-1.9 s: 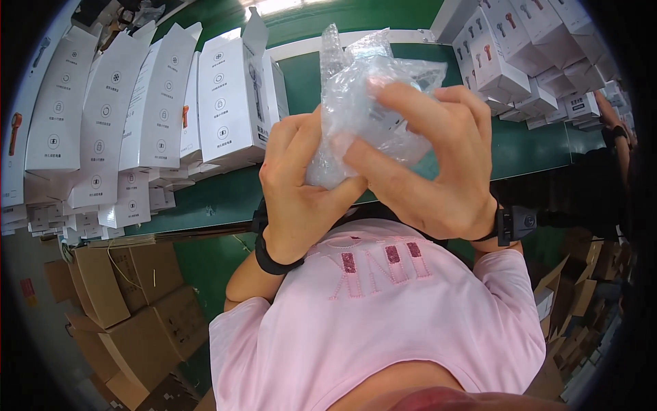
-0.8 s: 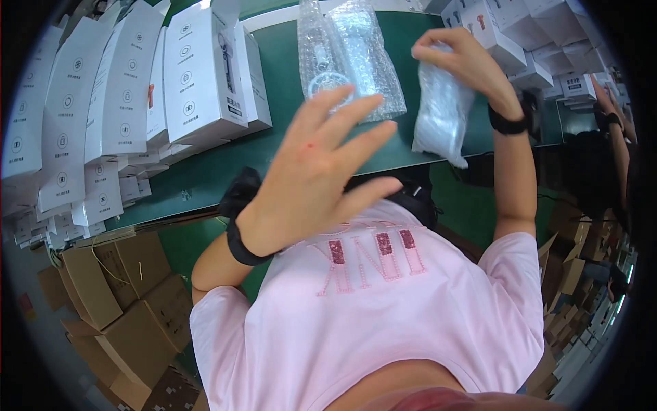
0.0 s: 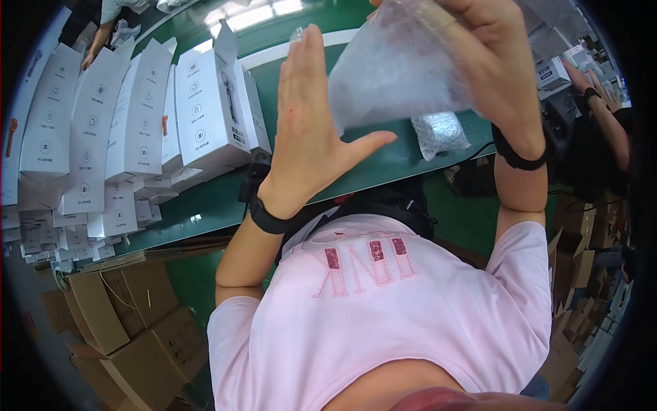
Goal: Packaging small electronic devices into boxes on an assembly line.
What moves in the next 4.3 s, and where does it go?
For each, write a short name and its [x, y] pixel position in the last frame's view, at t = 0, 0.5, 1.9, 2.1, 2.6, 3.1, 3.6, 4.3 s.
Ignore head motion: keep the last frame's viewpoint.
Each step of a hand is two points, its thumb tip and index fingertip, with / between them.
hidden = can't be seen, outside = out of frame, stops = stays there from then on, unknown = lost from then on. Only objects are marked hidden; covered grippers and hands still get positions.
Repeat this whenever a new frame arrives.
bubble-wrapped handheld fan: [395, 72] [407, 76] outside outside hidden hidden hidden hidden
bubble-wrapped handheld fan: [298, 78] [298, 78] [298, 78] [298, 78] [298, 78] [298, 78] [298, 78] [317, 99]
white product box: [208, 105] [208, 105] [208, 105] [208, 105] [213, 94] [268, 57] [368, 40] [223, 113]
left hand: [378, 127]/[326, 33] [365, 130]/[349, 89] [205, 232]/[164, 203] [229, 192]/[159, 145] [247, 139]/[209, 94] [277, 117]/[196, 36] outside [258, 163]/[154, 103]
right hand: [406, 4]/[389, 3] [440, 139]/[431, 103] outside outside [216, 28]/[223, 26] [359, 9]/[350, 4] [376, 93]/[375, 69] [285, 67]/[306, 54]

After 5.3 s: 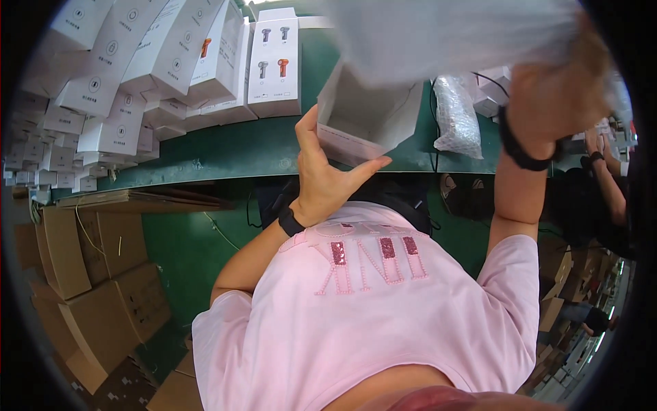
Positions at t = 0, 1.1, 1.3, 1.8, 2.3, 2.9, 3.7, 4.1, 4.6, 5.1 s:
bubble-wrapped handheld fan: [452, 36] [354, 110] [363, 106] [347, 81] [364, 72] hidden hidden hidden hidden hidden
white product box: [364, 115] [362, 108] [368, 104] [367, 104] [364, 94] [362, 98] [365, 100] [356, 105] [356, 99] [466, 144]
left hand: [384, 162]/[325, 106] [356, 130]/[337, 45] [359, 107]/[339, 54] [359, 84]/[343, 36] [349, 87]/[331, 39] [354, 141]/[355, 83] [353, 138]/[351, 73] [343, 143]/[343, 79] [338, 139]/[331, 78] [420, 86]/outside

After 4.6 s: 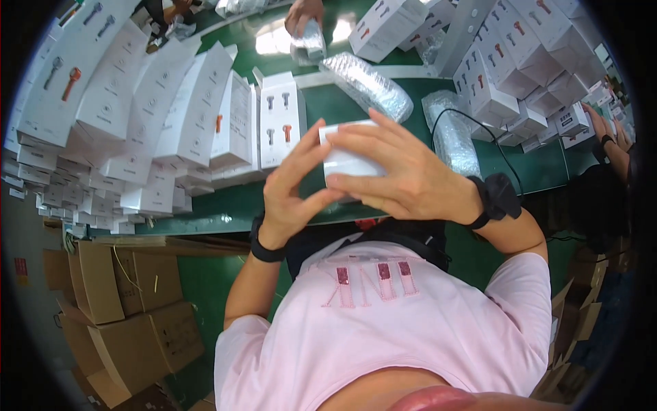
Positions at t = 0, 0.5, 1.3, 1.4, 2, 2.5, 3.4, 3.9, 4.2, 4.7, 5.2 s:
white product box: [354, 154] [453, 183] [558, 161] [558, 166] [558, 166] [558, 166] [558, 166] hidden hidden hidden hidden
white product box: [385, 28] [385, 28] [349, 20] [343, 25] outside [264, 120] stops
white product box: [429, 23] [429, 23] [429, 23] [429, 23] [387, 23] [331, 30] [255, 96] stops
bubble-wrapped handheld fan: [370, 87] [370, 87] [370, 87] [370, 87] [370, 87] [370, 87] [370, 88] [390, 132] [406, 145] [399, 137] [463, 132]
left hand: [340, 194]/[325, 143] [388, 148]/[396, 30] [362, 21]/outside [358, 23]/outside outside [263, 125]/[252, 94] [386, 169]/[371, 137] [362, 172]/[364, 138] [382, 187]/[355, 139] [373, 169]/[353, 125] [397, 169]/[311, 47]
right hand: [358, 197]/[334, 178] [449, 224]/[481, 138] [560, 153]/[594, 169] [574, 156]/[610, 187] [400, 5]/[406, 2] outside [371, 103]/[383, 66] [521, 116]/[515, 55] [454, 142]/[452, 100] [437, 162]/[446, 97] [497, 62]/[466, 39]

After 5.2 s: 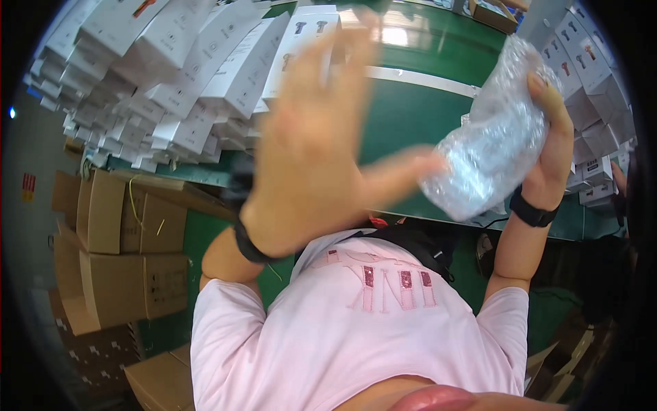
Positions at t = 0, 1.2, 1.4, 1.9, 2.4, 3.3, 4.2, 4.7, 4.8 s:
white product box: [303, 51] [439, 88] [431, 151] [449, 179] [415, 186] [415, 168] [424, 161] [389, 158] [393, 148]
bubble-wrapped handheld fan: [493, 139] [558, 137] [592, 138] [526, 131] [425, 156] [414, 172] [417, 162] [387, 166] [393, 155]
left hand: [425, 159]/[369, 25] [425, 97]/[420, 29] [396, 189]/[396, 123] [395, 203]/[425, 155] [384, 197]/[406, 146] [400, 197]/[388, 113] [391, 199]/[385, 125] [386, 199]/[364, 145] [391, 194]/[370, 132]
right hand: [535, 84]/[511, 59] [619, 129]/[607, 112] unknown

